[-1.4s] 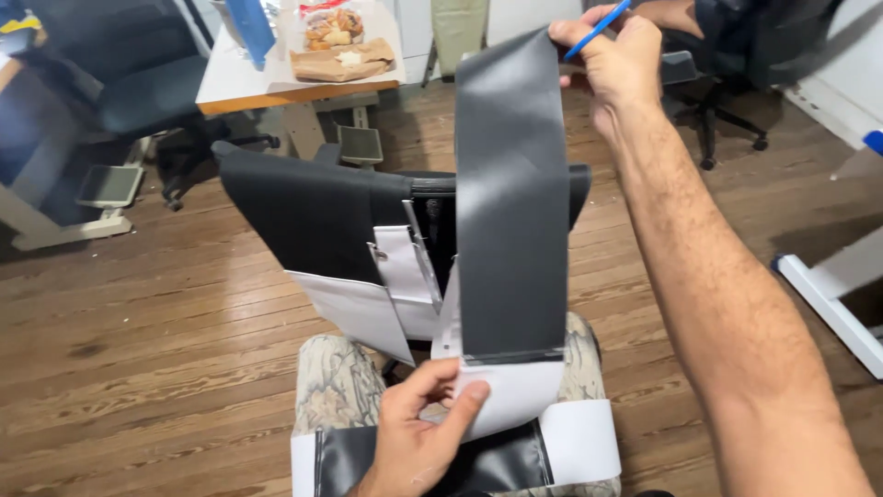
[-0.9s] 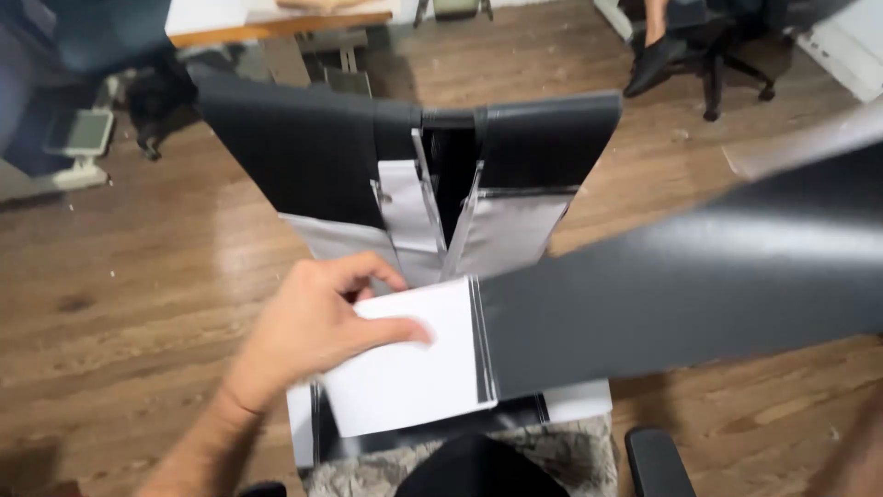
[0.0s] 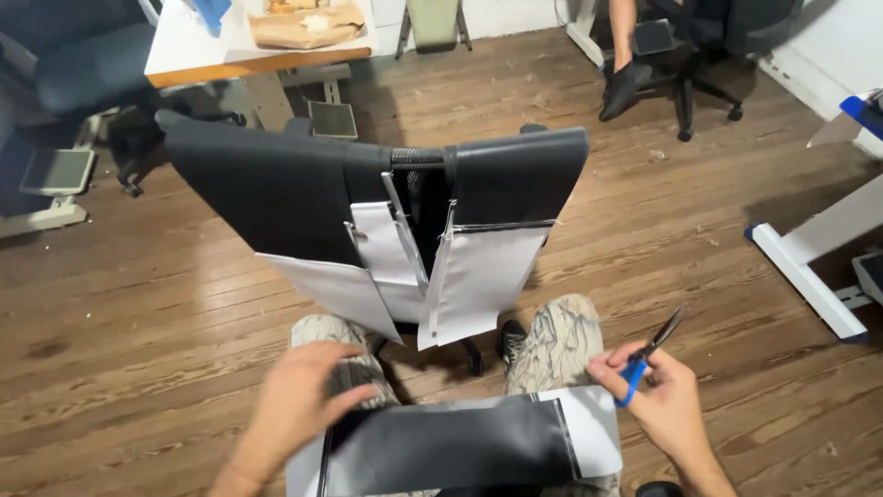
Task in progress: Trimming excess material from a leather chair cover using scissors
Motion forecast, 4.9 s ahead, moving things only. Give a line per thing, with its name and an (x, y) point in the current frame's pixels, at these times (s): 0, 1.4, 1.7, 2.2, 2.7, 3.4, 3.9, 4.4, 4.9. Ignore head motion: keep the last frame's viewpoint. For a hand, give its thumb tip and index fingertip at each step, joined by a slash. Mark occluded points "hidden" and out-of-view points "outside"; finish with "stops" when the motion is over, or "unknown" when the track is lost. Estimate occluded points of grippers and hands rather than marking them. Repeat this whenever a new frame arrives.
blue-handled scissors: (646, 355) (614, 252) (616, 289) (493, 339) (515, 322) (519, 326) (490, 325) (470, 308) (464, 307)
black and white leather strip: (508, 191) (503, 222) (500, 207) (499, 216) (504, 208) (499, 200) (492, 207) stops
left hand: (374, 392)/(356, 349) (427, 273)/(436, 279) (428, 288)/(436, 287) (437, 296)/(443, 297) (402, 303)/(411, 299) (442, 261)/(432, 246) (429, 273)/(428, 270) (432, 283)/(435, 278) (427, 285)/(432, 282)
right hand: (595, 368)/(612, 364) (546, 267)/(571, 258) (585, 301)/(576, 317) (498, 371)/(491, 387) (531, 361)/(497, 367) (523, 371)/(499, 364) (497, 355)/(486, 370) (473, 347)/(469, 346) (473, 350)/(455, 337)

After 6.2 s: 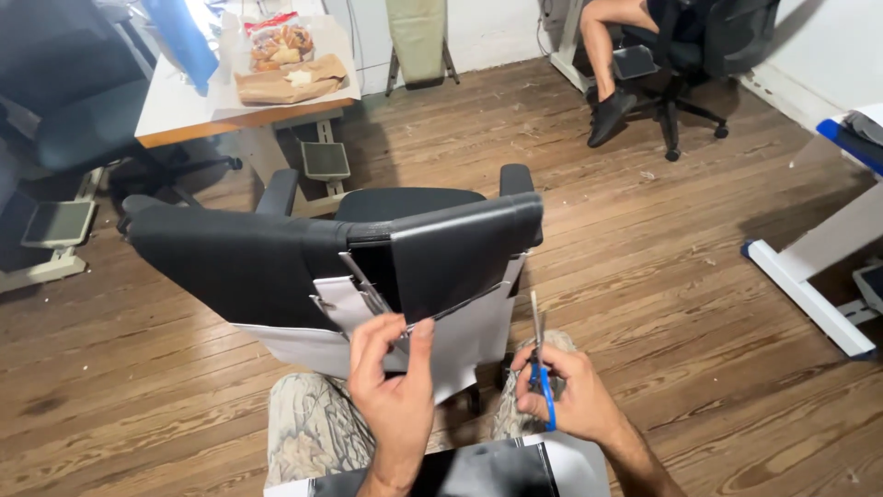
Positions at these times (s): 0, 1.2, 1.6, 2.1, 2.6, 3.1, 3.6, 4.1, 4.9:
blue-handled scissors: (541, 367) (523, 381) (532, 378) (529, 393) stops
black and white leather strip: (450, 269) (453, 300) stops
left hand: (424, 325)/(412, 329) (415, 344)/(413, 343) stops
right hand: (515, 407)/(515, 372) (497, 409)/(520, 389) (519, 420)/(524, 397) (508, 428)/(510, 384) (515, 418)/(524, 391) (501, 407)/(510, 387) (505, 414)/(526, 396) (507, 415)/(528, 399) (499, 415)/(532, 415)

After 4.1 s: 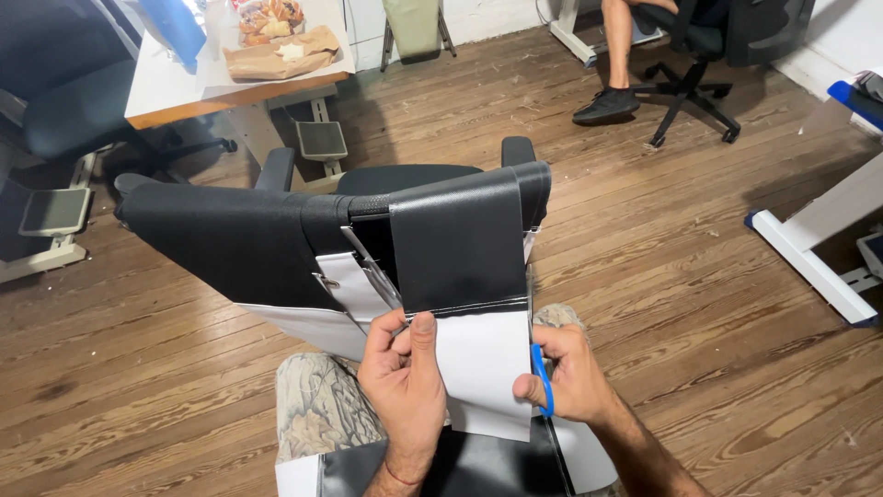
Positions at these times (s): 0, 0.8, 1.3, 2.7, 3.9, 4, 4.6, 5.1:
blue-handled scissors: (538, 360) (537, 363) (539, 361) (561, 316) (533, 360) stops
black and white leather strip: (459, 276) (459, 273) (459, 273) (462, 274) (459, 296) stops
left hand: (424, 319)/(421, 318) (423, 317)/(418, 317) (425, 318)/(419, 315) (456, 344)/(455, 333) (442, 307)/(441, 289) (442, 308)/(440, 292) stops
right hand: (517, 389)/(536, 373) (508, 390)/(541, 388) (512, 386)/(540, 388) (502, 335)/(513, 325) (512, 393)/(510, 377) (507, 391)/(508, 375) (492, 383)/(498, 374) (499, 384)/(503, 370)

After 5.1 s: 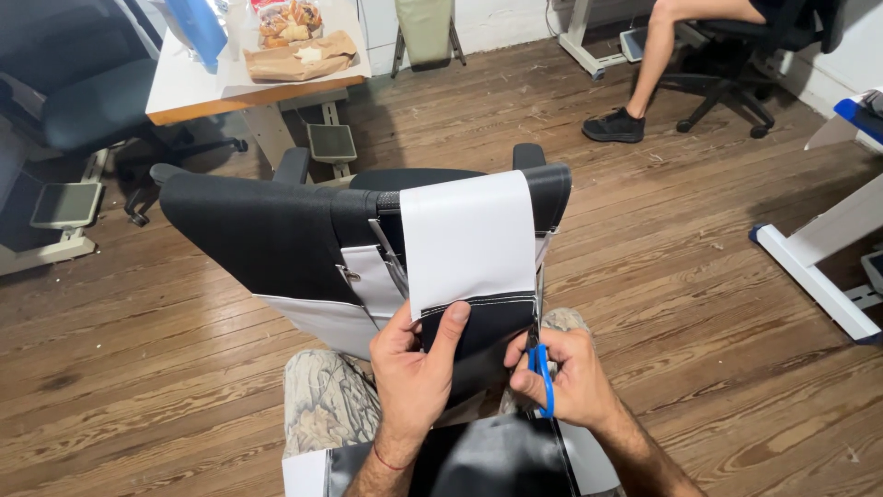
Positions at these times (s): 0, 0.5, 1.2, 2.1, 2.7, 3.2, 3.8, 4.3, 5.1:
blue-handled scissors: (539, 353) (542, 362) (538, 355) (536, 354) (540, 350) (536, 351) (604, 398) (587, 382) (570, 376)
right hand: (511, 379)/(513, 367) (520, 389)/(514, 378) (499, 377)/(515, 362) (496, 375)/(524, 359) (504, 383)/(528, 373) (499, 366)/(521, 359) (587, 405)/(581, 435) (594, 398)/(581, 448) (572, 392)/(557, 430)

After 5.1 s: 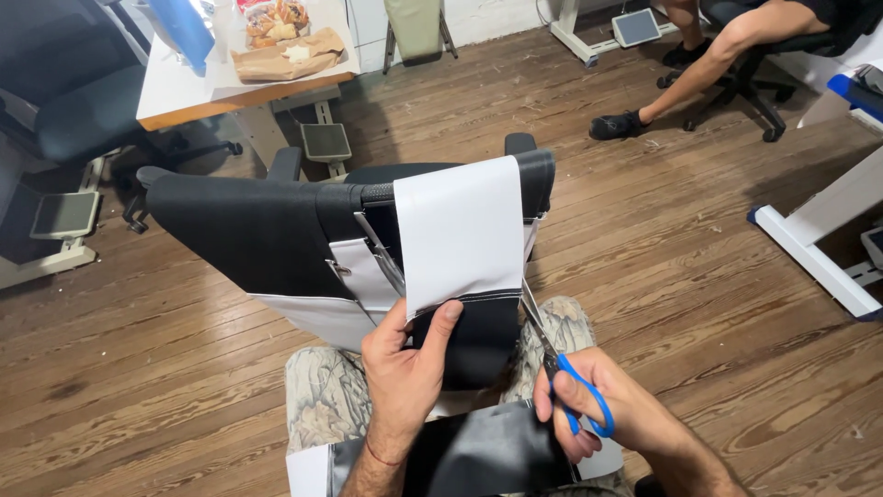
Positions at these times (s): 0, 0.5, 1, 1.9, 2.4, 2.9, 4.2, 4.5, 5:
blue-handled scissors: (556, 360) (576, 325) (561, 356) (550, 369) (544, 379) (595, 331) (578, 262) (616, 215) (653, 205)
black and white leather strip: (465, 287) (462, 289) (458, 295) (459, 304) (455, 304) (448, 280) (464, 268) (475, 270) (458, 253)
left hand: (453, 307)/(445, 291) (443, 302)/(440, 292) (428, 296)/(440, 278) (418, 289)/(433, 273) (413, 292)/(428, 281) (412, 272)/(423, 269) (394, 286)/(399, 270) (416, 331)/(408, 289) (416, 282)/(411, 257)
right hand: (557, 376)/(545, 415) (573, 342)/(541, 365) (526, 389)/(525, 372) (610, 373)/(563, 424) (597, 399)/(545, 440) (598, 382)/(541, 355) (506, 272)/(525, 265) (530, 229)/(547, 213) (582, 235)/(569, 253)

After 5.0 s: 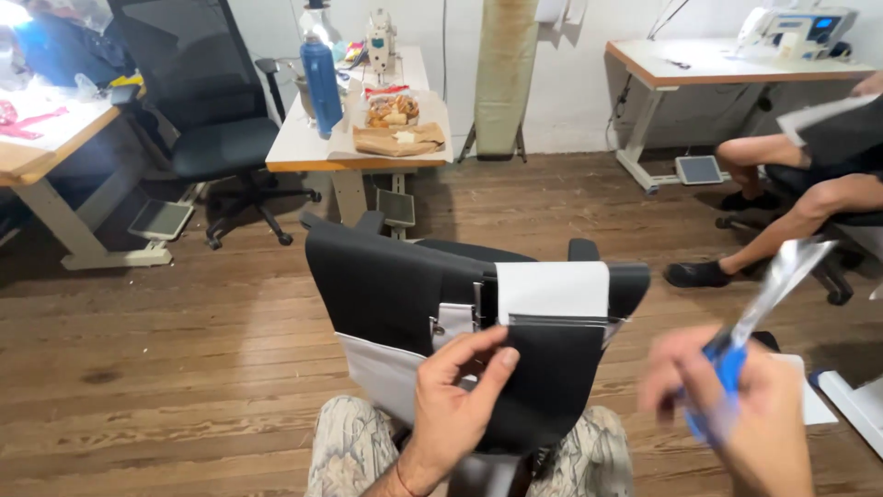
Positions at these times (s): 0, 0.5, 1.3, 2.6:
blue-handled scissors: (738, 338) (526, 429) (522, 420) (524, 454)
left hand: (508, 354)/(504, 332) (511, 366)/(514, 360) (510, 369)/(515, 370) (524, 377)/(520, 372)
right hand: (667, 350)/(649, 364) (522, 470)/(502, 491) (502, 457)/(501, 476) outside

